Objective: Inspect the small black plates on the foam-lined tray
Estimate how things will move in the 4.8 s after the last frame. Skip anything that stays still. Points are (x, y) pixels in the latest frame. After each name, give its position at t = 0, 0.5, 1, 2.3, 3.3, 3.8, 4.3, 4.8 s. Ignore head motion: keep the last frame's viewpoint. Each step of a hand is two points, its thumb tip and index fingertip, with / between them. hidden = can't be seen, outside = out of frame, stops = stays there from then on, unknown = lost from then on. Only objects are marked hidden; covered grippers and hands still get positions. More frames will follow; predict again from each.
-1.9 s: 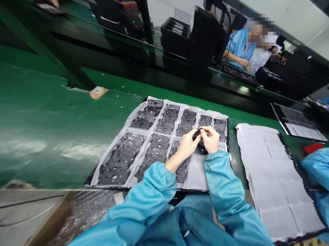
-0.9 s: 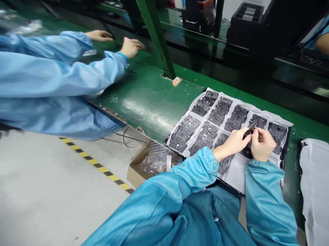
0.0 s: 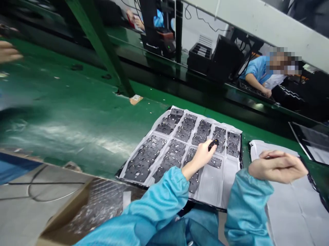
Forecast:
small black plate: (213, 144) (214, 141) (210, 138) (210, 140) (211, 140) (231, 139) (227, 135) (239, 118)
left hand: (216, 145)/(214, 148) (216, 145)/(213, 144) (206, 135)/(209, 134) (206, 136)/(209, 136) (207, 137)/(209, 137) (210, 115)/(207, 116) (224, 129)/(222, 127) (208, 133)/(207, 132)
right hand: (286, 147)/(281, 145) (222, 133)/(220, 132) (214, 139)/(215, 141) unknown

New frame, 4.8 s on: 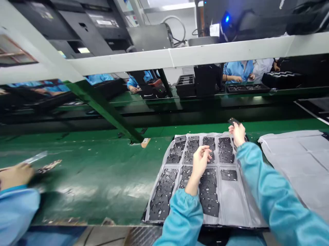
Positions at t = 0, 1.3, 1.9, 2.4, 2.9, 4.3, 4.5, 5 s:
small black plate: (234, 122) (208, 150) (212, 146) (214, 150) (212, 151) (210, 155) (214, 149) (232, 138)
left hand: (208, 149)/(208, 148) (203, 148)/(205, 144) (200, 149)/(203, 150) (210, 149)/(207, 148) (208, 149)/(205, 149) (202, 150)/(203, 153) (197, 137)/(199, 140) (228, 128)/(226, 130)
right hand: (234, 124)/(232, 126) (210, 153)/(215, 161) (217, 149)/(219, 155) (215, 152)/(217, 160) (214, 152)/(217, 162) (212, 153)/(214, 161) (216, 151)/(218, 160) (237, 140)/(233, 149)

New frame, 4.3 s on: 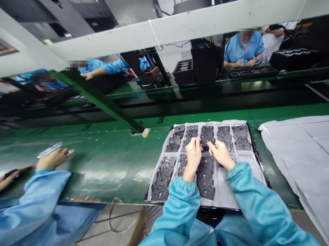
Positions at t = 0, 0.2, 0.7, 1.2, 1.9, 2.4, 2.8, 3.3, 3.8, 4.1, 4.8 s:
small black plate: (206, 144) (209, 138) (230, 127) (230, 129) (228, 129) (231, 129) (218, 133) (208, 142) (207, 142) (209, 143) (217, 143)
left hand: (198, 139)/(200, 142) (192, 126)/(194, 129) (225, 117)/(224, 118) (225, 123)/(224, 127) (222, 126)/(222, 129) (213, 106)/(212, 105) (215, 132)/(216, 128) (204, 139)/(206, 136) (201, 139)/(202, 138) (203, 140)/(204, 138) (211, 143)/(212, 141)
right hand: (208, 142)/(210, 150) (211, 140)/(214, 149) (234, 128)/(229, 138) (232, 130)/(228, 139) (230, 130)/(227, 138) (231, 130)/(228, 138) (220, 134)/(220, 141) (210, 143)/(210, 147) (209, 143)/(210, 144) (216, 139)/(214, 143) (223, 138)/(221, 139)

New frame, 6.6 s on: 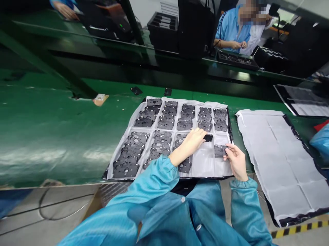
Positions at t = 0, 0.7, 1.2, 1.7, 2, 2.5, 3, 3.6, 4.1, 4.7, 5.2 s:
small black plate: (221, 151) (222, 152) (221, 156) (230, 166) (229, 167) (237, 183) (224, 177) (203, 141) (205, 143) (204, 143) (202, 141)
small black plate: (207, 137) (204, 114) (201, 96) (221, 126) (220, 136) (208, 137) (205, 138) (203, 134) stops
small black plate: (136, 90) (136, 90) (136, 90) (136, 90) (136, 90) (136, 90) (136, 90) (136, 90) (163, 87) (175, 76) (193, 113)
left hand: (205, 139)/(206, 135) (194, 87)/(196, 87) (200, 97)/(199, 97) (216, 127)/(216, 125) (217, 138)/(219, 136) (207, 136)/(209, 134) (204, 136)/(205, 136) (178, 173)/(182, 167) (162, 97)/(165, 93) (178, 81)/(173, 80) (203, 117)/(200, 115)
right hand: (226, 149)/(227, 145) (229, 150)/(226, 148) (228, 150)/(226, 148) (229, 142)/(229, 152) (226, 143)/(224, 144) (235, 161)/(229, 170) (221, 161)/(219, 162) (205, 142)/(203, 134) (201, 149)/(201, 139) (198, 149)/(200, 138) (211, 115)/(210, 110)

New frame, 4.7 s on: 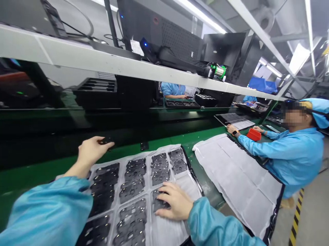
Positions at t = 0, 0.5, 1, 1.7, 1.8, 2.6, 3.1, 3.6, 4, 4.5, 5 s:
small black plate: (161, 203) (152, 205) stops
small black plate: (105, 141) (133, 178) (128, 184) (137, 182) (137, 182) (135, 181) (140, 178) (136, 179) (129, 183) (119, 184) (124, 186)
left hand: (112, 143)/(105, 144) (147, 177)/(143, 175) (143, 180)/(140, 173) (146, 183)/(143, 180) (147, 183)/(143, 180) (144, 182)/(142, 178) (147, 184)/(147, 177) (146, 182)/(147, 175) (142, 181)/(144, 174) (134, 179)/(136, 176) (129, 180)/(137, 176)
right hand: (154, 219)/(155, 200) (156, 169)/(154, 164) (148, 171)/(150, 167) (151, 172)/(151, 171) (151, 172)/(151, 171) (152, 172)/(154, 170) (153, 173)/(153, 175) (164, 165)/(165, 168) (146, 127)/(144, 126) (138, 174)/(142, 170) (139, 181)/(142, 176)

